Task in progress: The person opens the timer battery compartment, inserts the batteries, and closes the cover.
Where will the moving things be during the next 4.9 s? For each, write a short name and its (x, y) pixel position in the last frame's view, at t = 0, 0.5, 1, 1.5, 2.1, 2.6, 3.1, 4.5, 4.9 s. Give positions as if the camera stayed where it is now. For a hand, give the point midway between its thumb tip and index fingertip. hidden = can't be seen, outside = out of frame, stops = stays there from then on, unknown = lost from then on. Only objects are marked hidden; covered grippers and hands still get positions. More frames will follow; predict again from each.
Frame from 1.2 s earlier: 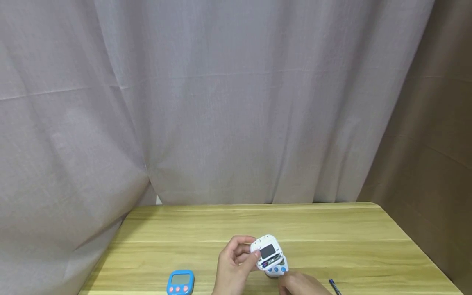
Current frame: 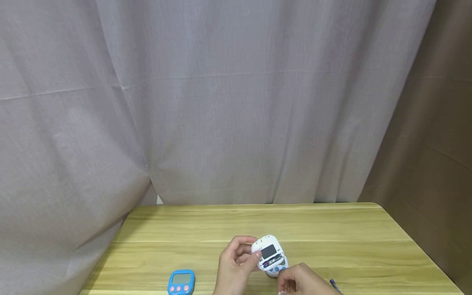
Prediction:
white battery cover: (281, 293) (279, 283) (279, 275) (278, 265) stops
right hand: (289, 291) (290, 281) (287, 274) (288, 266) (286, 265) (284, 262) (284, 260) stops

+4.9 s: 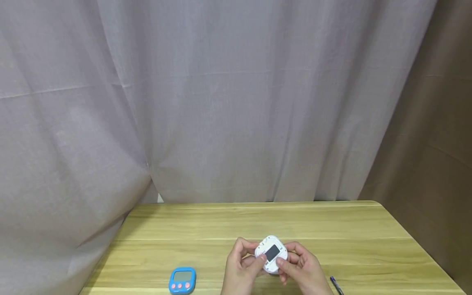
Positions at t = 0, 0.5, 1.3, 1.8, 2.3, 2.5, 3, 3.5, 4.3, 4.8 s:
white timer with blue buttons: (271, 253) (272, 255) (273, 250) (268, 247) (261, 241) (258, 241) (251, 243) (249, 242) (248, 247) (247, 249)
left hand: (271, 252) (271, 253) (275, 252) (275, 246) (269, 240) (267, 240) (264, 241) (260, 241) (258, 246) (256, 252)
right hand: (283, 254) (284, 256) (284, 248) (276, 246) (265, 242) (263, 243) (261, 243) (264, 235) (258, 245) (256, 250)

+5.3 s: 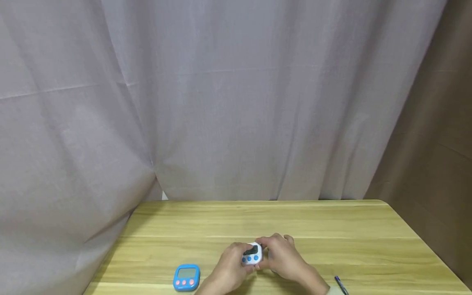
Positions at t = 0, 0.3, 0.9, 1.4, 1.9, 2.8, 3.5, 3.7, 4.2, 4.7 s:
blue timer with pink buttons: (187, 277) (187, 277) (187, 277) (187, 277) (187, 277) hidden (196, 275) (198, 273) (205, 262) (212, 251)
left hand: (262, 257) (264, 258) (267, 262) (266, 262) (262, 255) (220, 265) (205, 277) (209, 277) (217, 260) (228, 244)

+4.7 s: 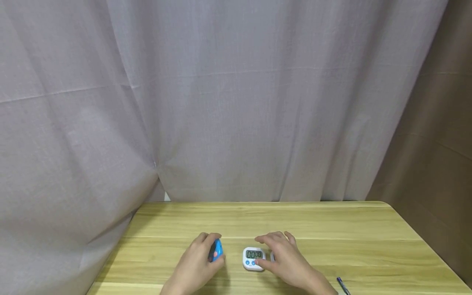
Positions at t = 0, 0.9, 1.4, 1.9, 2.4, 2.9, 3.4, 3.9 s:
blue timer with pink buttons: (215, 251) (244, 235) (250, 230) (256, 232) (263, 230) (263, 231) (263, 232) hidden
left hand: (231, 244) (259, 230) (263, 228) stops
right hand: (262, 249) (263, 238) (266, 234) (269, 235) (272, 231) stops

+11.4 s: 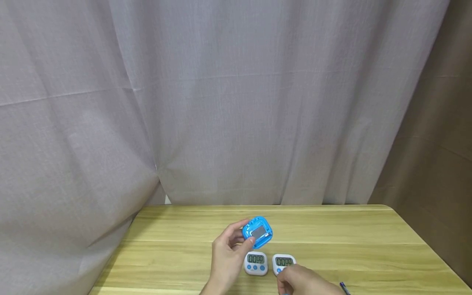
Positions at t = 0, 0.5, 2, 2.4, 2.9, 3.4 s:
right hand: outside outside (335, 267) (341, 274) (349, 280) (349, 280)

